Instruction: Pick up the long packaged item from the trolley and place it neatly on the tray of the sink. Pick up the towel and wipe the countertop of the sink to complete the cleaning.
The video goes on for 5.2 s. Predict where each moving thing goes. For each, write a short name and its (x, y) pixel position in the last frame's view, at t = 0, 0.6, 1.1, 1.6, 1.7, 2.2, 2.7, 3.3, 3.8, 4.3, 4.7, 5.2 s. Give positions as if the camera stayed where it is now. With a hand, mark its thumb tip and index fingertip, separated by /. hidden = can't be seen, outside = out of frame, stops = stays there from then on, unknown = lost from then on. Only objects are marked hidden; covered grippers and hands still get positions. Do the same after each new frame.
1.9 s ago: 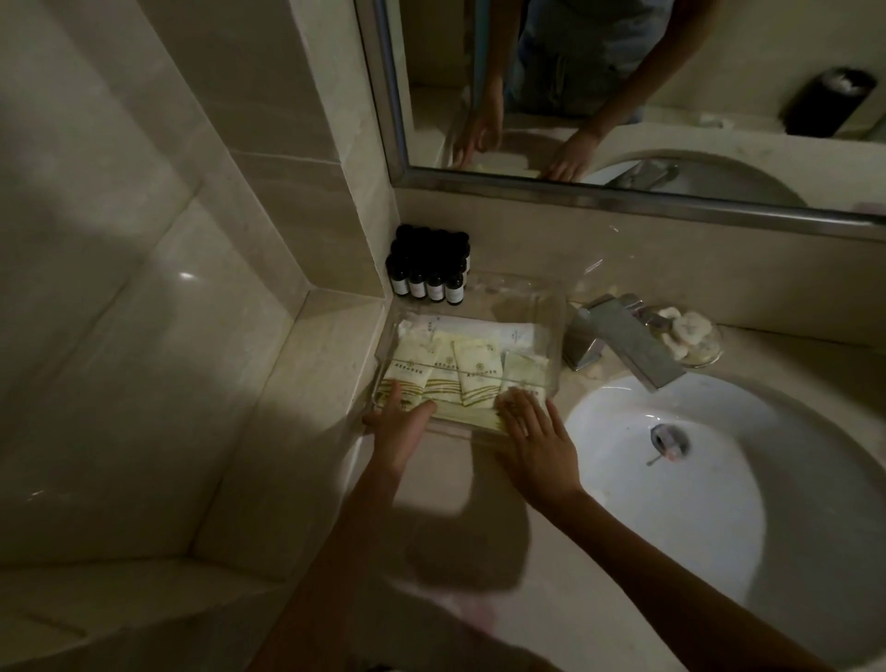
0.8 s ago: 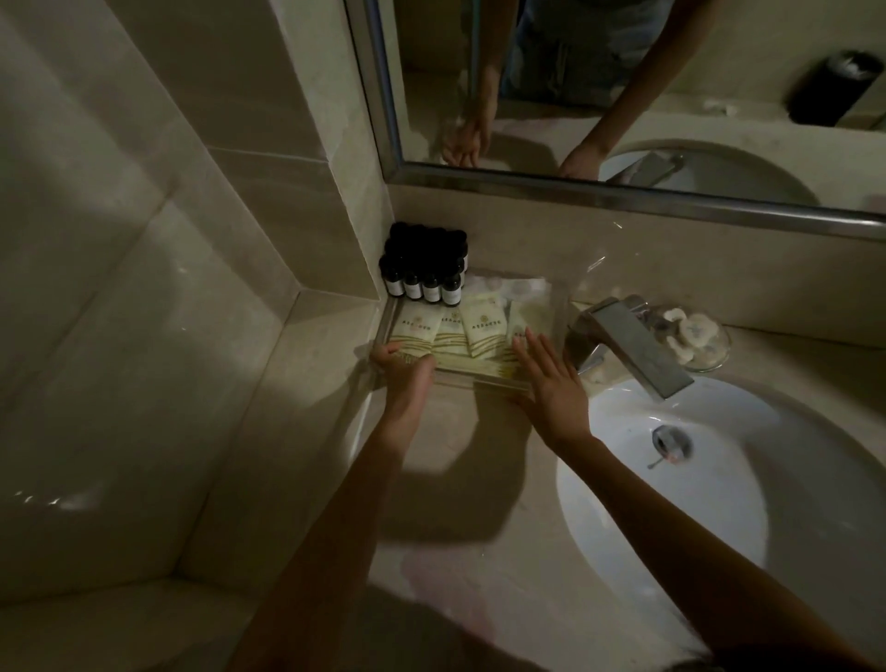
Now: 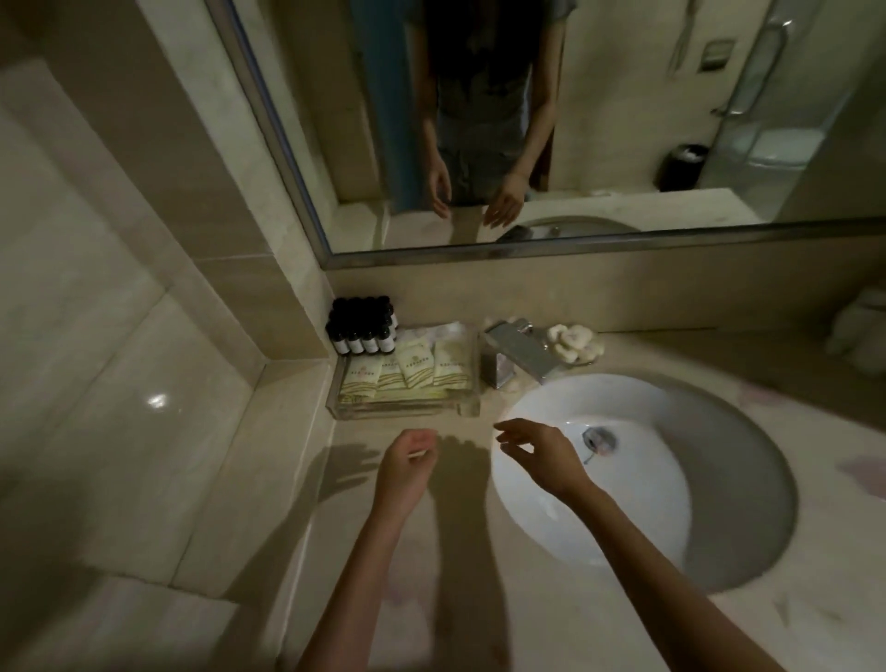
left hand: (434, 448)/(436, 435) (556, 610)/(544, 575) outside unknown
right hand: (502, 445)/(494, 428) (639, 580)/(632, 577) outside unknown

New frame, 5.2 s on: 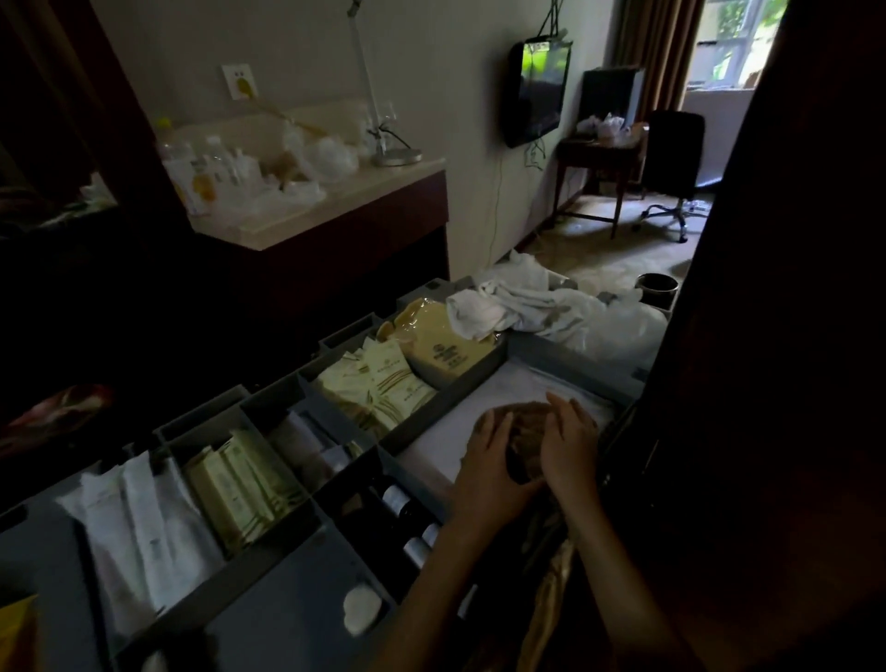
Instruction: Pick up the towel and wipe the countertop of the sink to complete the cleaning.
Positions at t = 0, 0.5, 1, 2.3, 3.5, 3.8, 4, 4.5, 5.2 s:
brown towel: (526, 436) (513, 454) (441, 455) outside hidden hidden hidden hidden hidden
left hand: (565, 462)/(526, 411) (484, 445)/(493, 416) (411, 451)/(422, 423) (584, 650)/(583, 597) unknown
right hand: (556, 411)/(548, 394) (545, 417)/(560, 395) (474, 400)/(482, 385) (679, 657)/(671, 527) unknown

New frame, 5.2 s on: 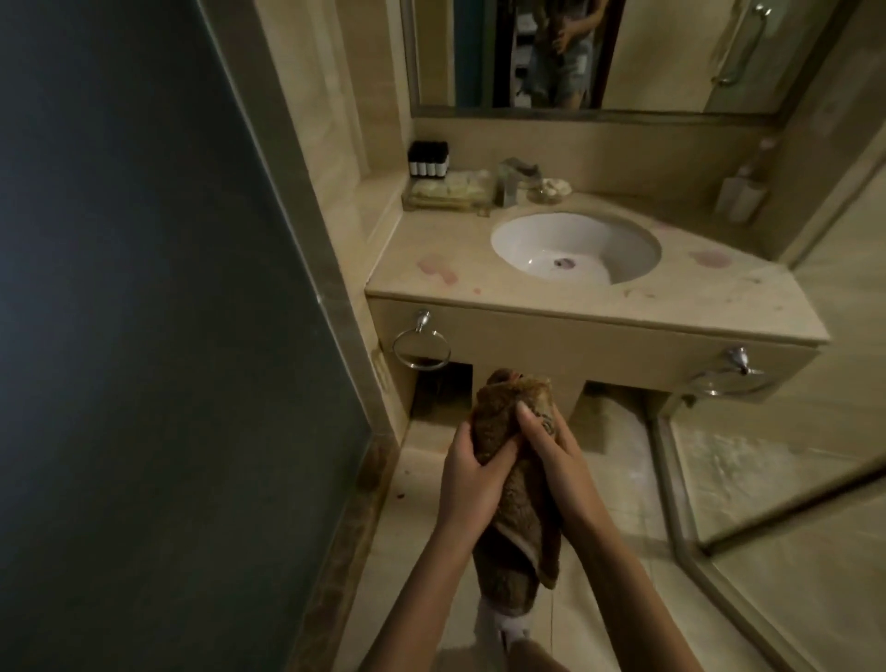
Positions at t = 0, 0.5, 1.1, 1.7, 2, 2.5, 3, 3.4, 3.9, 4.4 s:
brown towel: (516, 485) (527, 337) (528, 272) (475, 267) (441, 250) (489, 269) (460, 249) (492, 282) (443, 274) (453, 280)
left hand: (523, 428)/(497, 405) (522, 301)/(514, 282) (441, 300)/(425, 281) (427, 302)/(417, 293) (419, 296)/(408, 271) (424, 307)/(412, 285) (421, 302)/(404, 278) (421, 299)/(399, 281) (423, 299)/(397, 279) (416, 300)/(386, 290)
right hand: (515, 410)/(510, 389) (523, 286)/(522, 285) (491, 277)/(494, 244) (440, 279)/(437, 270) (404, 259)/(400, 247) (457, 280)/(454, 267) (419, 247)/(427, 236) (461, 297)/(458, 280) (410, 284)/(409, 272) (431, 288)/(424, 280)

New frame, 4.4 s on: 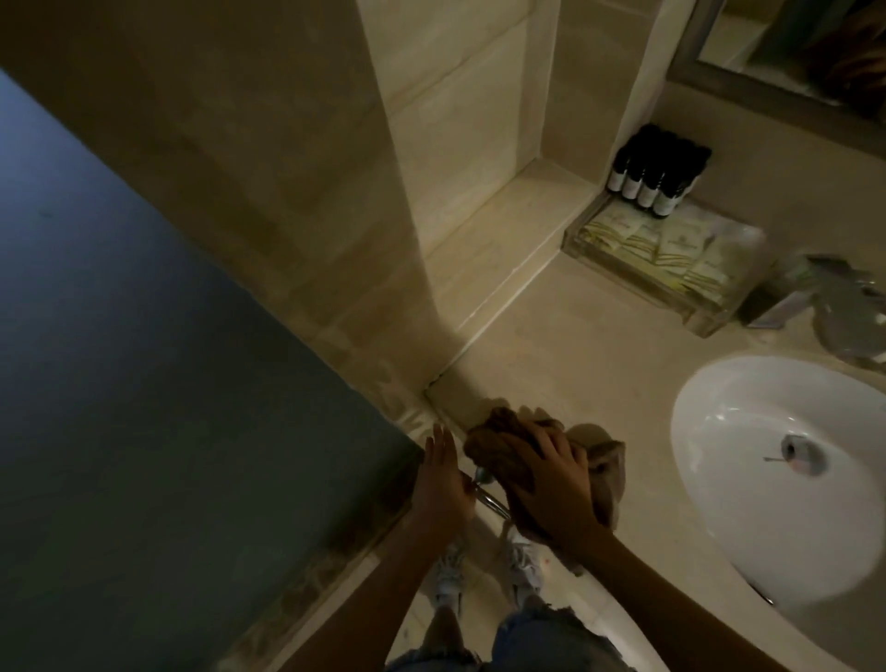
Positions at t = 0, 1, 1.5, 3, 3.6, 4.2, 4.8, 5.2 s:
brown towel: (551, 474) (588, 331) (559, 400) (744, 649) (669, 564) outside outside outside
left hand: (475, 474)/(444, 423) (504, 436)/(504, 386) (483, 457)/(465, 417) (605, 493)/(617, 437) (594, 519)/(600, 447) outside/(781, 642) outside outside
right hand: (506, 471)/(508, 438) (554, 301)/(570, 277) (531, 382)/(521, 359) (704, 619)/(719, 570) (640, 528)/(667, 501) outside outside outside

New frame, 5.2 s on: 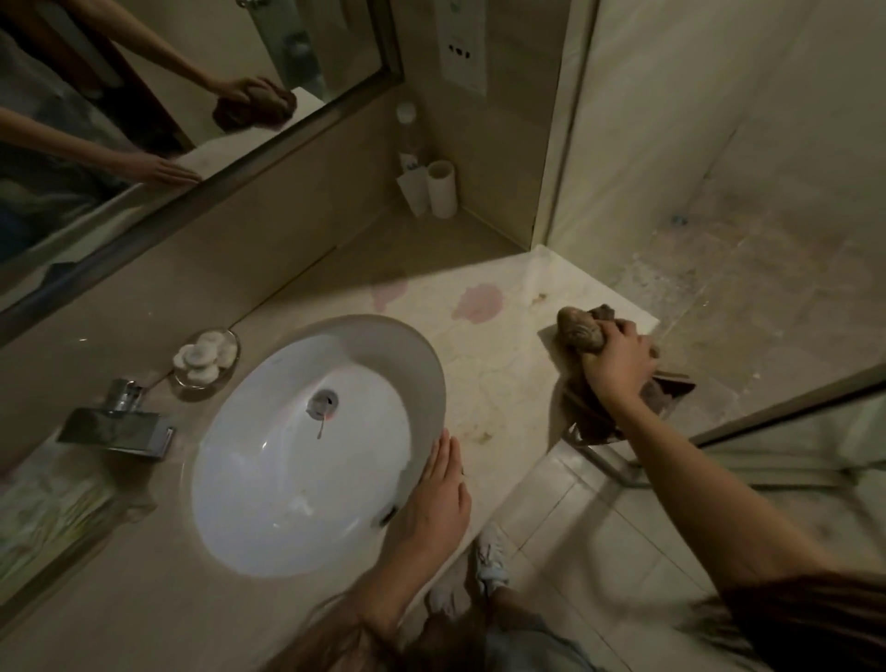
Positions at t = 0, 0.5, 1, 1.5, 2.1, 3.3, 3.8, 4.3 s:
brown towel: (612, 377) (482, 470) (591, 352) (580, 307) (523, 332) (499, 325) (599, 319) (529, 298)
left hand: (464, 477)/(450, 432) (442, 510)/(411, 462) (461, 454)/(431, 420) (474, 401)/(450, 387) (471, 396)/(446, 380) (449, 441)/(431, 433) (479, 400)/(466, 358) (484, 384)/(469, 345)
right hand: (590, 349)/(596, 325) (441, 468)/(444, 436) (566, 332)/(567, 308) (550, 303)/(557, 274) (492, 340)/(471, 315) (467, 333)/(460, 303) (572, 314)/(571, 288) (500, 286)/(501, 267)

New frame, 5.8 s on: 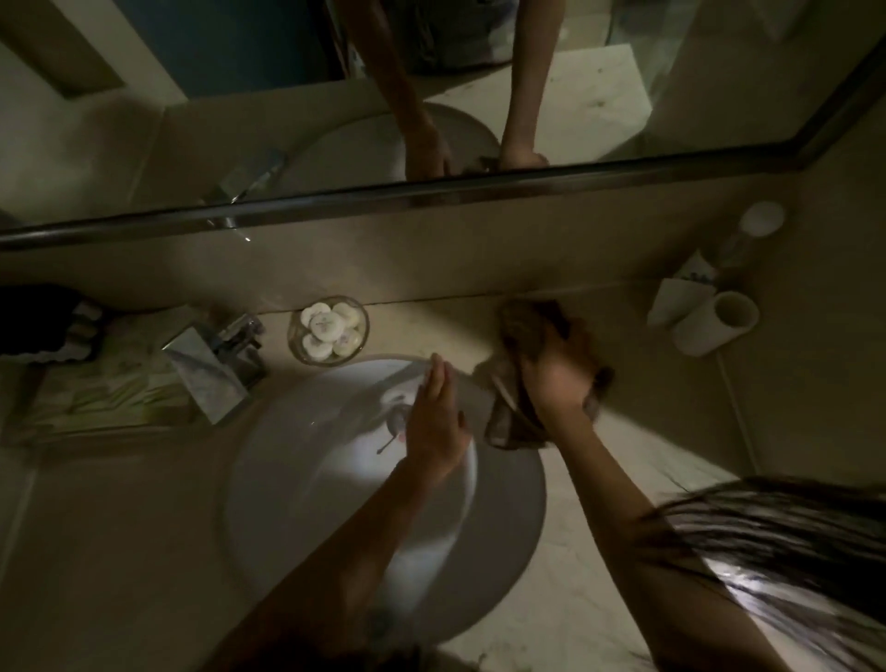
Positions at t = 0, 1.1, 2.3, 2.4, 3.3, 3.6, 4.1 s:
brown towel: (540, 374) (476, 362) (381, 364) (368, 366) (455, 367) (459, 368) (451, 367)
glass dish of white soaps: (330, 331) (330, 331) (280, 481) (283, 481) (330, 344) (334, 328) (331, 328)
left hand: (459, 406)/(442, 358) (326, 359)/(333, 360) (292, 513)/(272, 496) (295, 513)/(277, 497) (338, 371)/(319, 353) (344, 354)/(324, 338) (361, 389)/(338, 368)
right hand: (520, 339)/(538, 322) (450, 353)/(463, 322) (352, 338)/(364, 316) (344, 341)/(352, 318) (435, 338)/(447, 315) (436, 339)/(449, 314) (425, 331)/(430, 307)

